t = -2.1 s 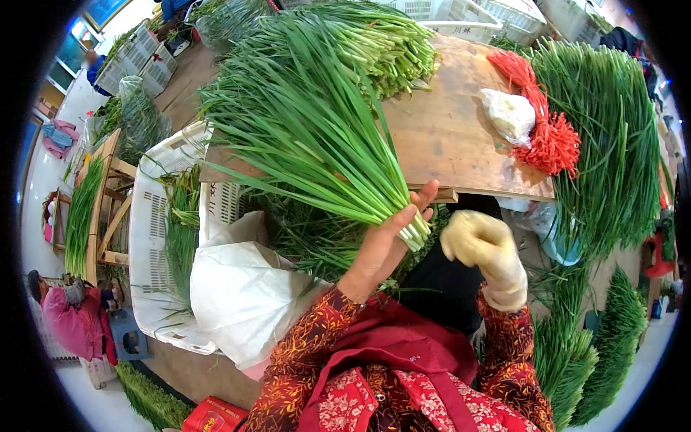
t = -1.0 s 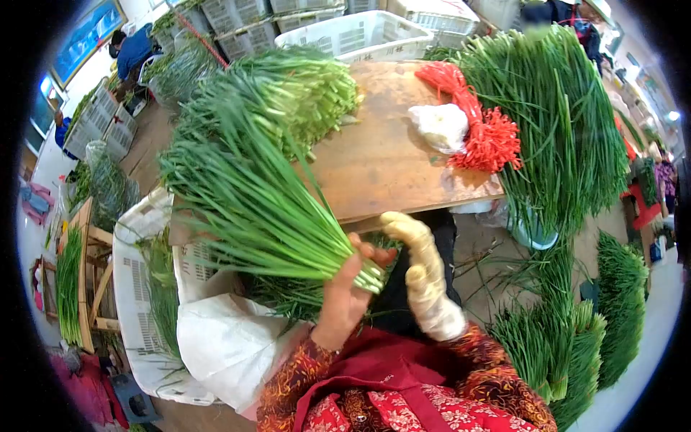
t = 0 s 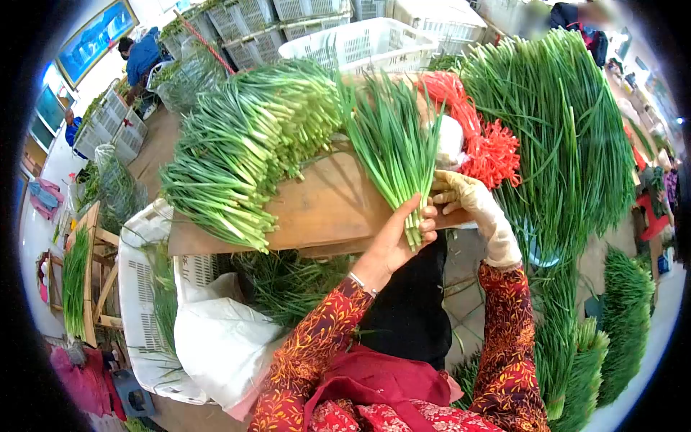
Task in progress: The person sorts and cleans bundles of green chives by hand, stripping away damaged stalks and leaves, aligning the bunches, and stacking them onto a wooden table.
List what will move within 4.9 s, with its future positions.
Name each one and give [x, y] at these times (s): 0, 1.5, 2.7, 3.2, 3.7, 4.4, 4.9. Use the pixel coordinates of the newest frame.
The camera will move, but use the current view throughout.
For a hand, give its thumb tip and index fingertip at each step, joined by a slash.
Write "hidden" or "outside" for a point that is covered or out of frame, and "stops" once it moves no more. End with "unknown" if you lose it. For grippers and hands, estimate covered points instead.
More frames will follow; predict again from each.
bunch of green chives: [395, 151] [384, 141] stops
clear plastic bag with a bun: [449, 140] [449, 140] [449, 140] [439, 140] [440, 125] [491, 93] [365, 210]
left hand: [417, 196]/[432, 201] [362, 200]/[348, 168] [411, 191]/[416, 175] [415, 197]/[416, 178] [413, 196]/[415, 181] [414, 194]/[416, 176] [327, 203]/[360, 185]
right hand: [447, 175]/[433, 175] [455, 192]/[452, 183] [420, 214]/[423, 192] [435, 164]/[434, 107] [434, 128]/[442, 104] [516, 85]/[496, 79] [410, 203]/[398, 204]

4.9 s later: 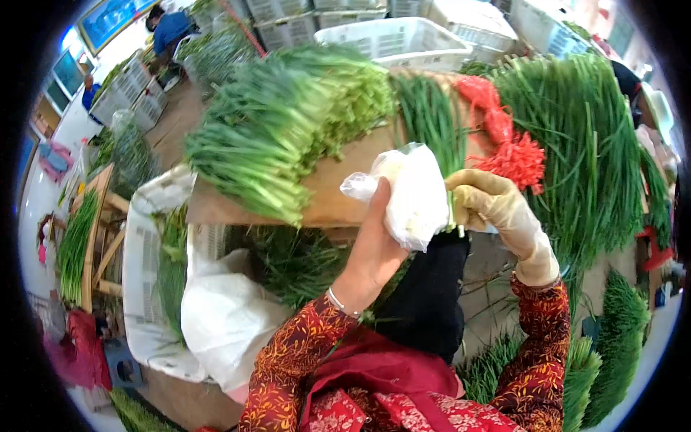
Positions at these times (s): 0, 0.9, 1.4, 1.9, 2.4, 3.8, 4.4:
clear plastic bag with a bun: [408, 197] [388, 246] [395, 258] [360, 297] [353, 369] [417, 255] [453, 227]
left hand: [383, 182]/[410, 171] [348, 250]/[401, 245] [376, 285]/[390, 249] [369, 324]/[378, 259] [352, 338]/[362, 283] [397, 293]/[400, 255] [445, 248]/[447, 227]
right hand: [462, 190]/[447, 192] [382, 185]/[383, 171] [411, 201]/[411, 220] [362, 284]/[355, 286] [369, 342]/[359, 333] [490, 207]/[478, 190] [442, 275]/[469, 239]

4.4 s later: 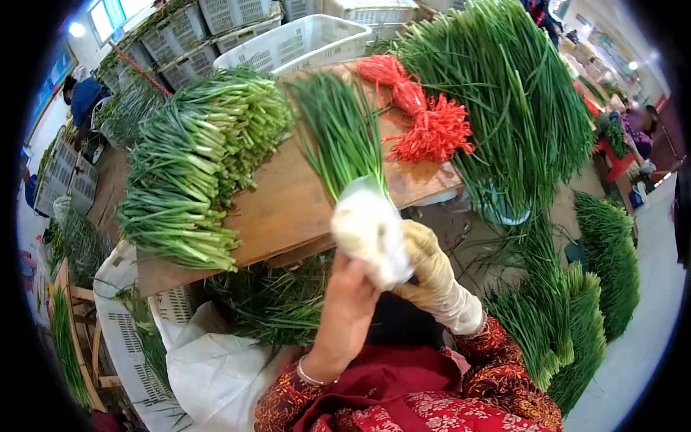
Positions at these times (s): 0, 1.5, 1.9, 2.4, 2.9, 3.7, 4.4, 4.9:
clear plastic bag with a bun: [370, 232] [395, 164] stops
small handful of green chives: hidden hidden [158, 276] [168, 273] [177, 283] [171, 281] [161, 287] [169, 291]
left hand: [369, 258]/[371, 230] [198, 308]/[199, 294] [179, 299]/[181, 285] [184, 279]/[193, 265] [190, 291]/[199, 276] [185, 289]/[194, 277] [175, 290]/[185, 281] [186, 289]/[192, 290]
right hand: [385, 278]/[399, 234] [195, 263]/[206, 251] [192, 306]/[194, 289] [200, 257]/[200, 242] [191, 275]/[192, 266] [180, 285]/[182, 274] [199, 283]/[198, 268] [197, 293]/[196, 282]

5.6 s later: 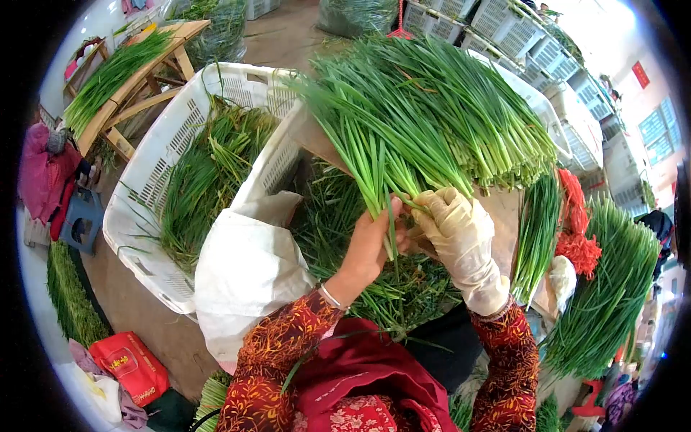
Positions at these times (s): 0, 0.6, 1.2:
right hand: [424, 213]/[425, 202] [383, 357]/[381, 352] [414, 233]/[422, 221]

